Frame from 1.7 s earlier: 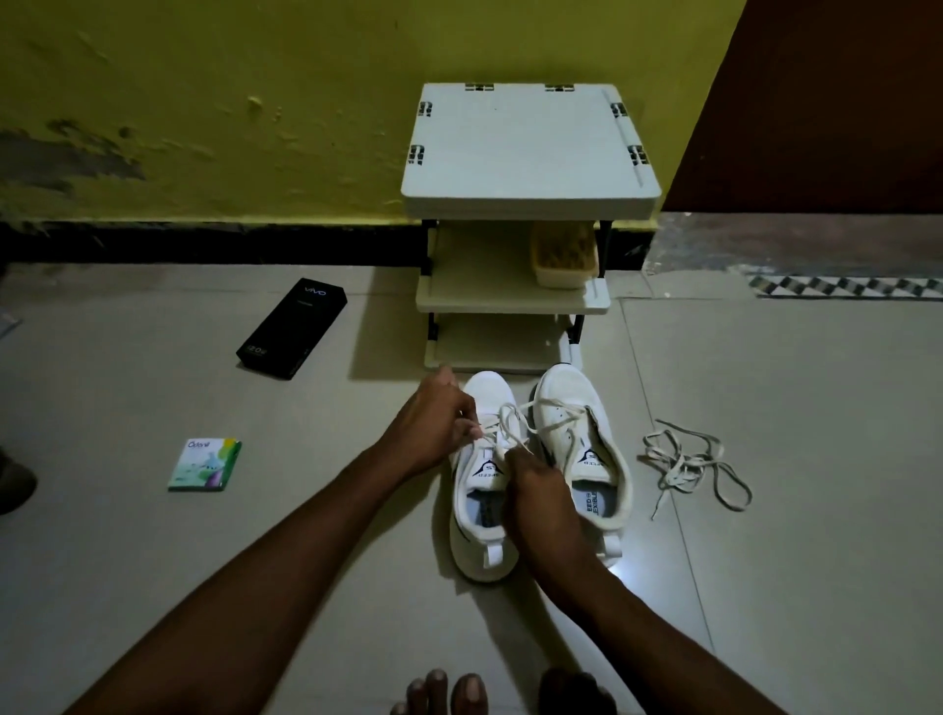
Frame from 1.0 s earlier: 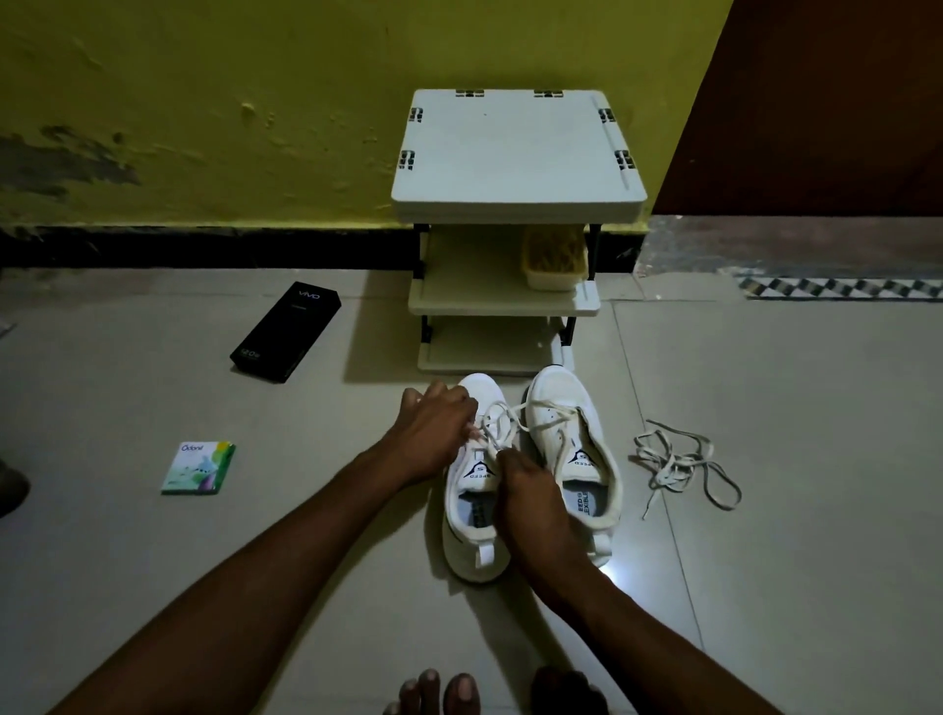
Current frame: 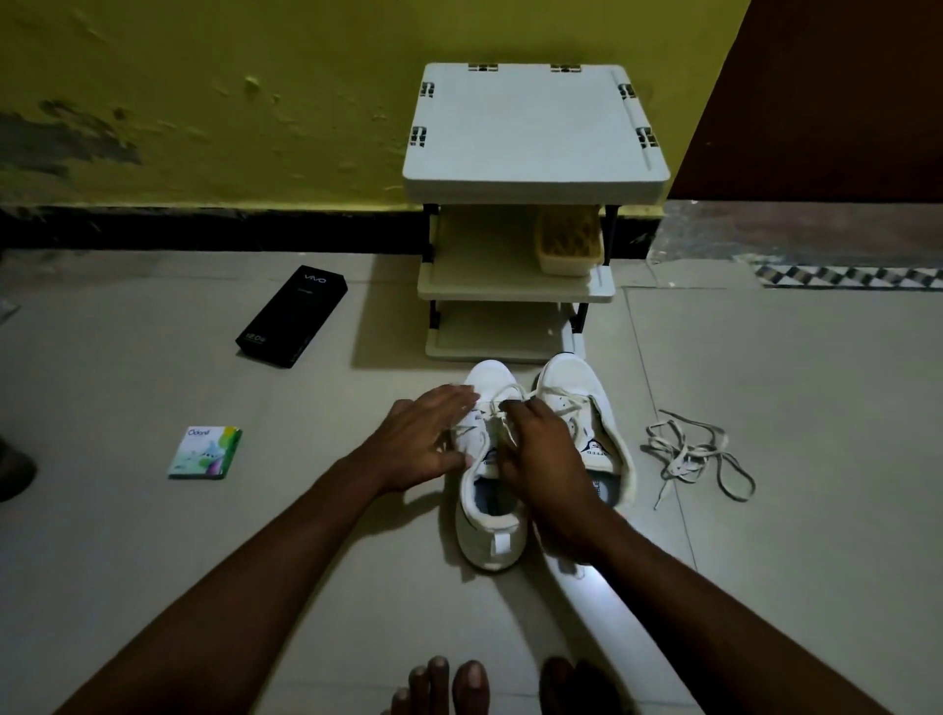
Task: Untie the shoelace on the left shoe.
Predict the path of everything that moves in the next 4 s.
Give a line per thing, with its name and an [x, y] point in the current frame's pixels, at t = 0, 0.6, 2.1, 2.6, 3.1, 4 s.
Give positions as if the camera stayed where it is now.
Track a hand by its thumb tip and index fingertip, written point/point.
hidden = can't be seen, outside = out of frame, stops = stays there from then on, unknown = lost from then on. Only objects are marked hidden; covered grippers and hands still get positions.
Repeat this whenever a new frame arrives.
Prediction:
old off-white shoelace: [501, 410] [491, 411] [499, 400] [497, 412] [515, 388] [500, 415]
left hand: [475, 457]/[474, 393] [484, 467]/[487, 389] [486, 482]/[486, 404] stops
right hand: [502, 453]/[501, 415] [492, 429]/[491, 419] [500, 385]/[502, 394] [525, 417]/[524, 413] [548, 325]/[537, 340] [518, 414]/[513, 406]

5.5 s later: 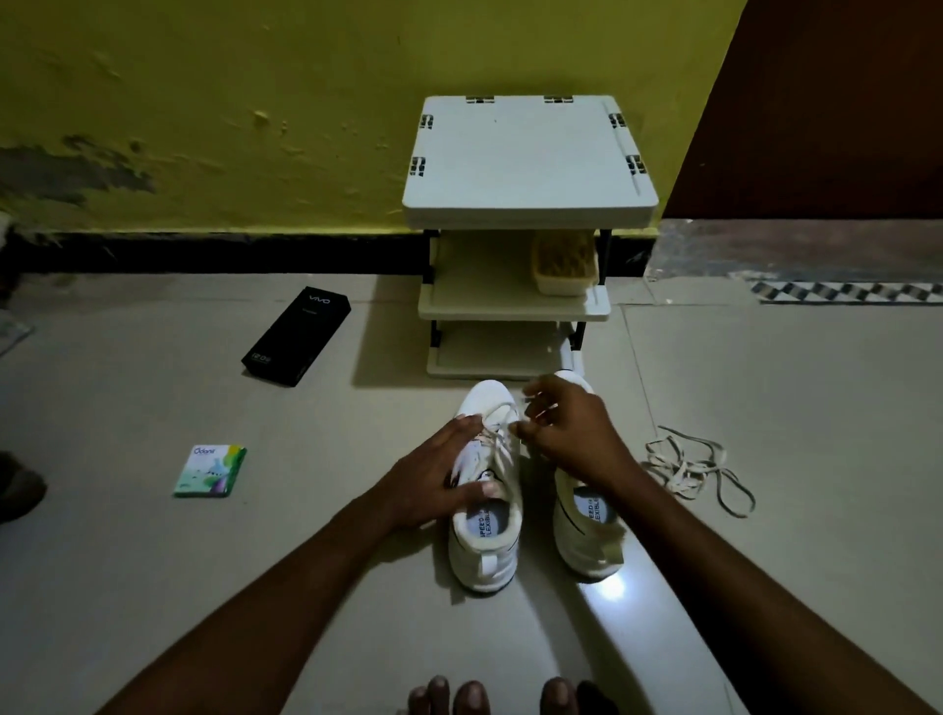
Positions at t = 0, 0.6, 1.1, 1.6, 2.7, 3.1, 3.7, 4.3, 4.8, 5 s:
old off-white shoelace: [501, 432] [513, 424] [500, 428] [485, 431] [490, 425] [500, 429] [464, 434] [470, 434] [481, 431] [483, 434]
left hand: [498, 483]/[483, 418] [489, 445]/[491, 437] [467, 407]/[474, 417] [423, 371]/[432, 387] [424, 372]/[436, 369] [494, 443]/[483, 436] [416, 365]/[423, 366] [446, 431]/[432, 424] [472, 501]/[480, 400] [482, 506]/[485, 412]
right hand: [513, 425]/[523, 397] [497, 487]/[501, 471] [520, 505]/[512, 469] [520, 511]/[510, 472] [523, 498]/[512, 463] [518, 497]/[508, 452] [517, 490]/[512, 454] [520, 492]/[510, 458] [491, 434]/[496, 433] [496, 441]/[492, 437]

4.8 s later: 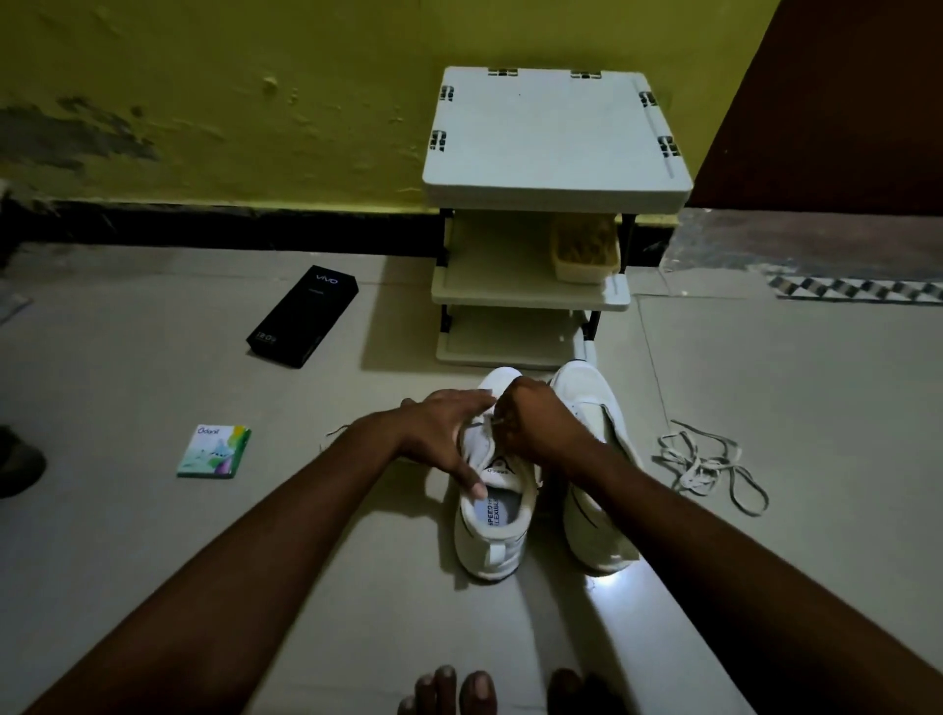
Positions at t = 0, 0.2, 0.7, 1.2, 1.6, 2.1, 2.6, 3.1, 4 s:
old off-white shoelace: [494, 420] [495, 423] [500, 414] [514, 411] [528, 398] [508, 411] [516, 399] [540, 395] [578, 380]
left hand: [484, 492]/[492, 389] [495, 497]/[497, 401] stops
right hand: [504, 424]/[509, 423] [508, 431]/[504, 427] [513, 400]/[514, 402] [512, 386]/[522, 395] [546, 358]/[535, 363] [539, 407]/[520, 404] [527, 398]/[519, 385] [571, 331]/[560, 337] [605, 325]/[613, 331]

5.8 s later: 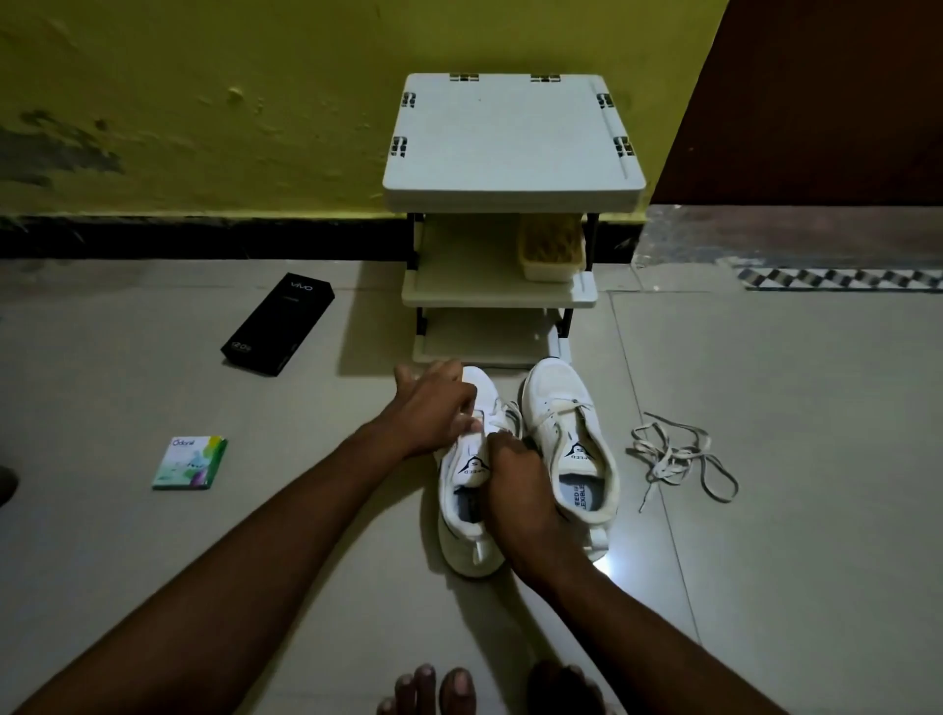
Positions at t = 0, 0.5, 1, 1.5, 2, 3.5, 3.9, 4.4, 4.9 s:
old off-white shoelace: [495, 417] [483, 414] [461, 414] [421, 391] [461, 408] [385, 387] [450, 418] [443, 367] [452, 411]
left hand: [480, 417]/[469, 405] [461, 397]/[468, 389] [455, 358]/[453, 368] [415, 363]/[410, 373] [443, 415]/[442, 413] [363, 302]/[369, 329] [459, 413]/[442, 409] [407, 300]/[421, 328] [422, 403]/[435, 402]

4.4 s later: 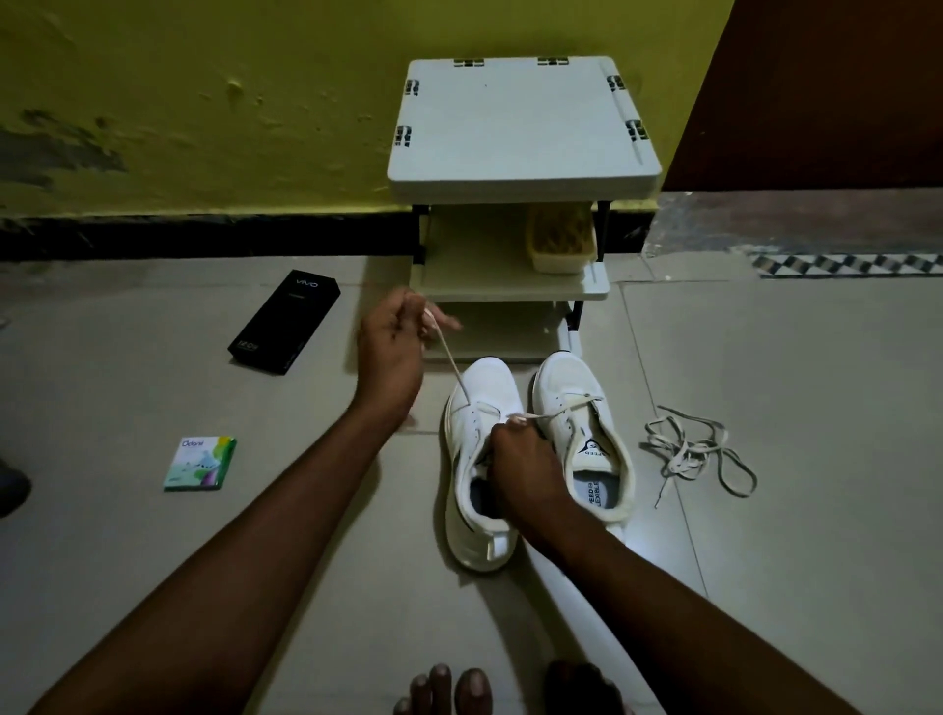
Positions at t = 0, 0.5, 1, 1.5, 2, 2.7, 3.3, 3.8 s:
old off-white shoelace: [452, 364] [462, 408] [427, 429] [424, 412] [418, 409] [410, 412] [522, 369] [714, 380]
left hand: [414, 296]/[430, 324] [432, 401]/[445, 399] [434, 342]/[437, 369] [443, 411]/[437, 412] [403, 404]/[413, 408] [433, 465]/[422, 435] [530, 339]/[534, 339] [700, 353]/[700, 356]
right hand: [488, 467]/[490, 462] [489, 469]/[485, 451] [478, 464]/[481, 448] [471, 479]/[478, 448] [495, 472]/[495, 440] [492, 459]/[495, 438] [495, 395]/[496, 359] [723, 413]/[713, 416]

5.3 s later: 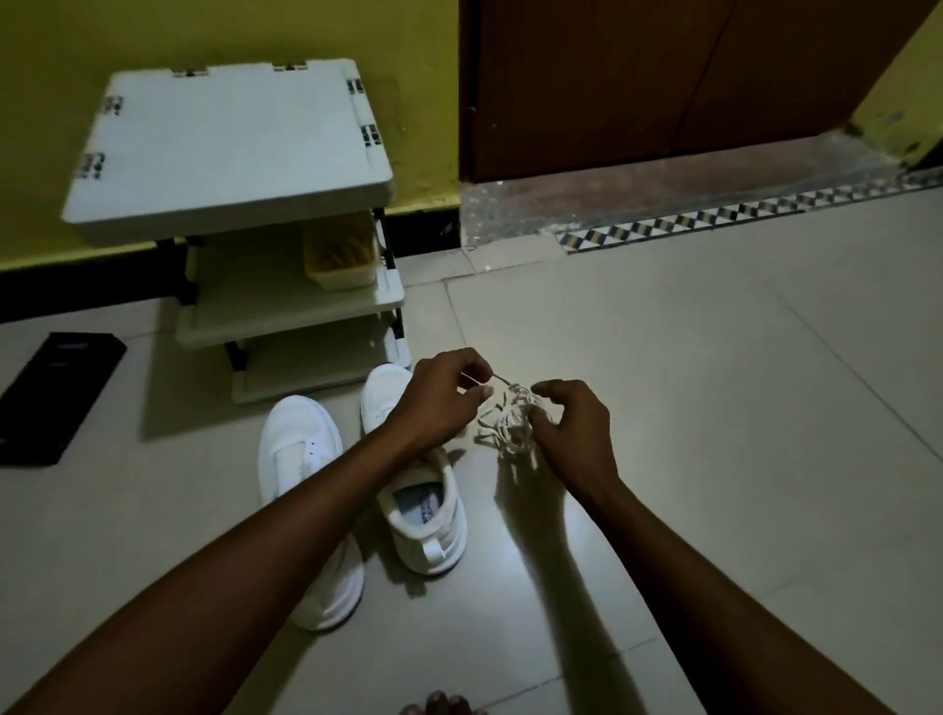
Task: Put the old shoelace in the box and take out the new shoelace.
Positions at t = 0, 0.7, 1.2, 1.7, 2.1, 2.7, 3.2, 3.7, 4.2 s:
old off-white shoelace: [508, 401] [489, 428] stops
small white plastic box: [342, 258] [337, 261] [304, 324] [218, 448] [233, 480] [223, 505] outside [79, 593] [108, 549]
clear box lid with yellow rim: [340, 243] [336, 249] [301, 309] [213, 444] [227, 476] [198, 508] [98, 642] [135, 637] [125, 652]
new white shoelace: hidden hidden [294, 315] [216, 440] [214, 481] [213, 510] outside [66, 599] [79, 533]
left hand: [489, 384]/[489, 376] [324, 272]/[320, 271] [237, 336]/[227, 312] [151, 430]/[222, 409] [170, 449]/[223, 429] [160, 468]/[197, 441] outside outside/[53, 580] [12, 554]/[75, 540]
right hand: [532, 407]/[532, 389] [362, 260]/[356, 275] [328, 328]/[347, 323] [216, 456]/[246, 437] [214, 468]/[226, 431] [178, 470]/[165, 423] [171, 577]/[142, 583] [186, 674]/[185, 655] [122, 502]/[101, 493]

